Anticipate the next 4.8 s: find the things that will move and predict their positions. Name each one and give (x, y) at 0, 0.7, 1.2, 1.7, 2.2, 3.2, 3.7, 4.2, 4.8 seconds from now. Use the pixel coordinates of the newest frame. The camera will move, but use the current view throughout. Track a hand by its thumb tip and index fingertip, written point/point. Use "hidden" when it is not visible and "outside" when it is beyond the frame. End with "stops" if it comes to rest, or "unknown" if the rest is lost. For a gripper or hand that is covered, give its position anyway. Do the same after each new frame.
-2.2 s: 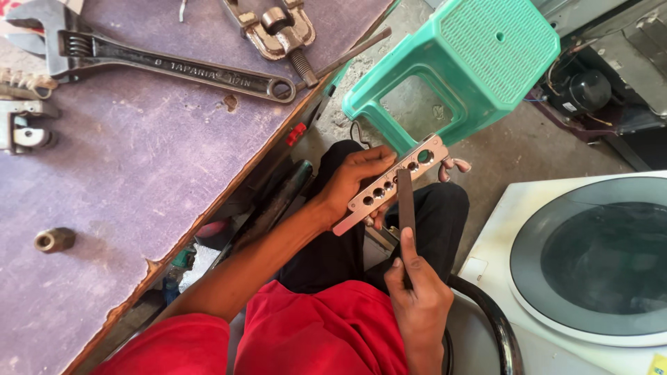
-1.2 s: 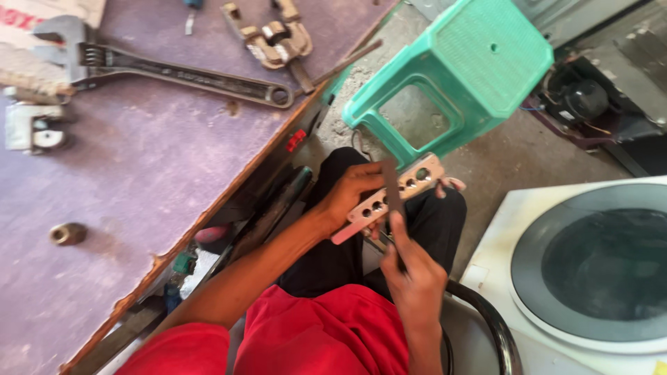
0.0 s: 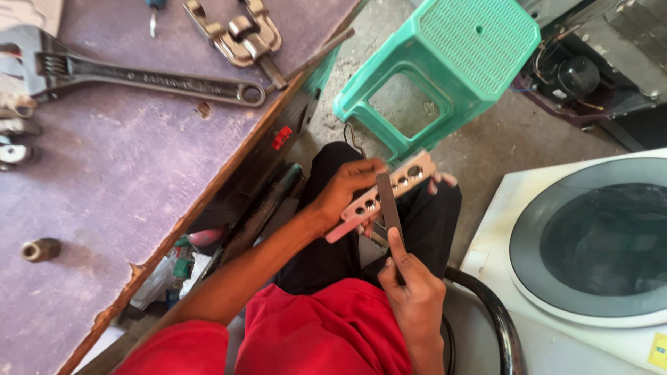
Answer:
metal flaring bar with holes: (382, 195) (381, 196) (376, 181) (380, 185) (380, 186) (378, 187) (357, 166) (377, 180) (399, 215)
flat metal file: (392, 221) (389, 213) (447, 200) (433, 217) (387, 205) (380, 195) (386, 203) (414, 214) (441, 224)
left hand: (379, 170)/(388, 179) (375, 171)/(388, 181) (369, 155)/(375, 172) (373, 160)/(377, 176) (372, 161)/(381, 176) (367, 162)/(381, 170) (346, 140)/(362, 155) (367, 154)/(376, 171) (381, 195)/(386, 221)
right hand: (391, 256)/(394, 224) (389, 250)/(393, 218) (428, 232)/(451, 199) (422, 248)/(440, 211) (389, 246)/(392, 215) (385, 235)/(388, 203) (395, 248)/(398, 218) (448, 251)/(470, 214) (430, 243)/(439, 221)

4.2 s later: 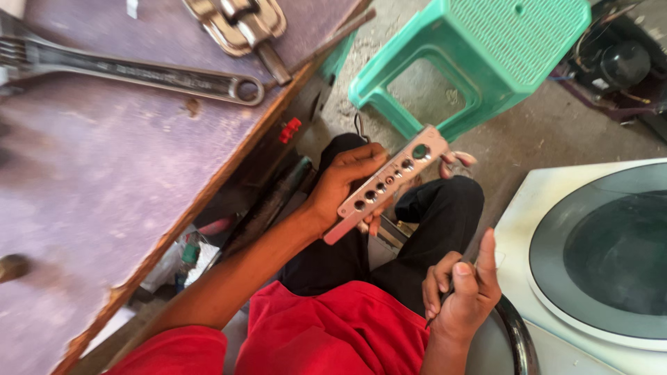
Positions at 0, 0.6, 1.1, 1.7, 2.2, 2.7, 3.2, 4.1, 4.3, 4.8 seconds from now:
metal flaring bar with holes: (387, 183) (409, 226) (388, 191) (401, 175) (375, 192) (379, 195) (383, 200) (421, 244) (436, 257) (445, 261)
thin copper tube: hidden (370, 138) hidden hidden hidden hidden hidden (386, 182) (396, 189) (409, 196)
flat metal file: (427, 215) (454, 225) (492, 224) (28, 164) (76, 249) stops
blue deburring tool: outside outside outside outside outside outside (489, 226) (476, 259) (474, 279) (468, 285)
left hand: (378, 153)/(386, 173) (390, 202)/(394, 231) (378, 165)/(387, 185) (370, 164)/(395, 165) (376, 150)/(382, 171) (373, 158)/(385, 178) (382, 163)/(390, 185) (412, 213)/(436, 222) (432, 229)/(443, 257) (443, 239)/(464, 239)
right hand: (461, 265)/(490, 226) (441, 248)/(453, 225) (458, 263)/(500, 222) outside outside outside (575, 232)/(476, 200) (480, 277)/(503, 254) (485, 294)/(507, 275) (499, 294)/(511, 283)

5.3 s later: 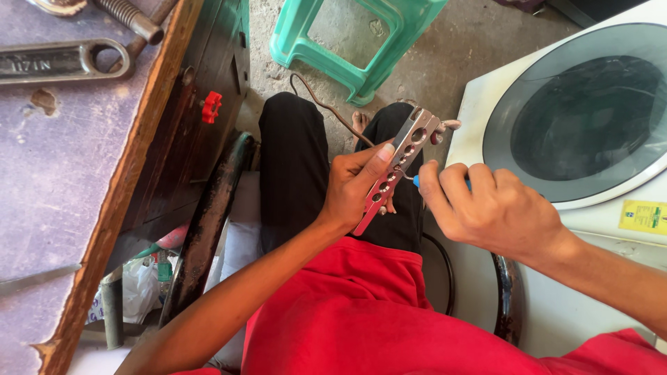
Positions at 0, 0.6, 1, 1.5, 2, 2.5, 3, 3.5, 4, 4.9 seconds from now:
metal flaring bar with holes: (396, 170) (396, 170) (396, 170) (395, 170) (396, 168) (397, 170) (391, 159) (442, 194) (383, 153) (391, 181)
thin copper tube: (341, 119) (339, 120) (336, 119) (332, 118) (330, 122) (329, 120) (327, 111) (377, 142) (365, 104) (370, 118)
blue deburring tool: (420, 181) (420, 178) (410, 181) (400, 180) (415, 170) (414, 178) (465, 154) outside (446, 227) (411, 217)
left hand: (384, 150)/(409, 150) (384, 150)/(408, 155) (385, 153)/(405, 153) (386, 153)/(404, 150) (391, 149)/(401, 176) (391, 151)/(404, 177) (380, 143)/(391, 168) (448, 175)/(463, 182) (390, 136)/(398, 153) (398, 175)/(397, 186)
right hand: (448, 175)/(448, 160) (465, 173)/(470, 175) (459, 194)/(454, 187) (443, 188)/(450, 189) (426, 188)/(454, 163) (427, 198)/(455, 182) (481, 184)/(489, 173) outside (421, 212)/(426, 197) (389, 210)/(394, 202)

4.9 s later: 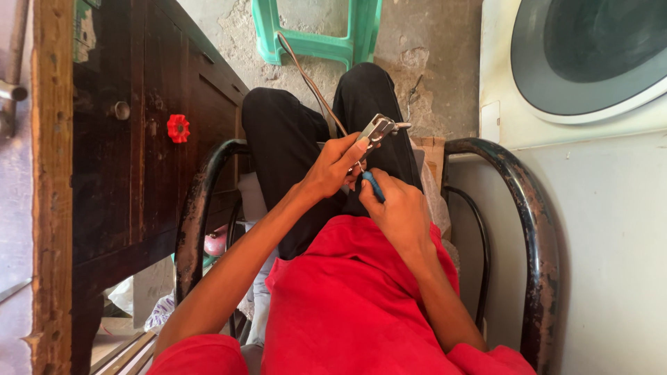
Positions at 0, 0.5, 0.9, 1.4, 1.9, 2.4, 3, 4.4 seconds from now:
metal flaring bar with holes: (363, 149) (367, 146) (370, 147) (373, 147) stops
thin copper tube: (316, 91) (317, 91) (317, 90) (318, 93) (316, 98) (319, 100) (319, 101) (320, 107)
blue deburring tool: (373, 185) (379, 184) (376, 184) (376, 179) (393, 177) (392, 179) (377, 184) (393, 180)
left hand: (364, 141)/(375, 152) (364, 141)/(378, 151) (368, 143)/(381, 150) (370, 147)/(384, 150) (366, 137)/(371, 169) (366, 140)/(370, 171) (364, 139)/(381, 160) (367, 138)/(372, 170)
right hand: (365, 181)/(371, 171) (370, 181)/(378, 169) (369, 180)/(377, 168) (370, 180)/(381, 174) (382, 171)/(389, 163) (382, 174)/(384, 172) (370, 182)/(379, 182) (382, 175)/(385, 174)

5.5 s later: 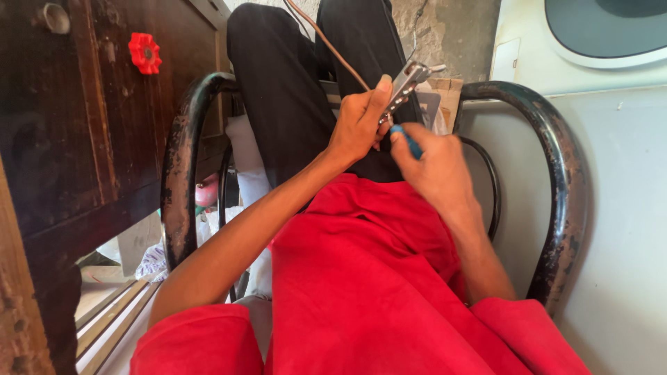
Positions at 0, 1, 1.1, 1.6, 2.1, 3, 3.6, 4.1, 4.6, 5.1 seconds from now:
blue deburring tool: (407, 142) (407, 136) (409, 135) (401, 145) (412, 139) (400, 145) (407, 145) (415, 140) (411, 140) (440, 147)
left hand: (384, 83)/(386, 124) (382, 87)/(382, 129) (383, 87)/(383, 128) (382, 87)/(384, 126) (385, 88)/(385, 128) (379, 88)/(382, 126) (384, 91)/(382, 131) (384, 91)/(385, 131) (381, 91)/(382, 132) (377, 83)/(401, 110)
right hand: (395, 134)/(399, 131) (399, 132)/(408, 126) (398, 133)/(407, 124) (390, 139)/(396, 136) (399, 136)/(401, 131) (389, 140)/(394, 138) (393, 138)/(397, 136) (402, 133)/(405, 126) (402, 133)/(404, 131) (427, 138)/(428, 131)

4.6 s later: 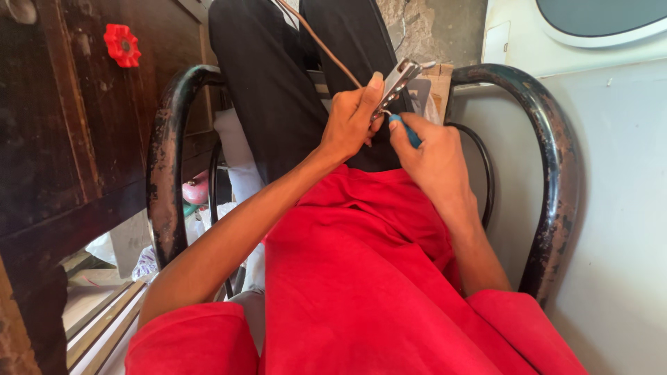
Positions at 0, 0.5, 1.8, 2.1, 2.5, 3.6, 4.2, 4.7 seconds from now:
metal flaring bar with holes: (389, 92) (382, 88) (370, 73) (357, 66) (344, 60) (351, 54) (363, 65) (365, 62)
thin copper tube: (322, 46) (325, 40) outside (278, 7) (269, 2) outside (279, 2) (285, 4)
blue deburring tool: (405, 130) (433, 136) (397, 141) (395, 127) hidden hidden (380, 116) (401, 116)
left hand: (374, 81)/(376, 123) (369, 72)/(395, 100) (338, 50)/(370, 111) (305, 45)/(364, 94) (300, 47)/(348, 93) (302, 40)/(362, 85) (324, 40)/(381, 76) (329, 37)/(383, 76)
right hand: (395, 123)/(399, 121) (420, 127)/(422, 121) (401, 102)/(394, 112) (399, 108)/(387, 111) (391, 110)/(390, 106) (414, 122)/(409, 116) (375, 115)/(376, 89) (377, 113)/(372, 87)

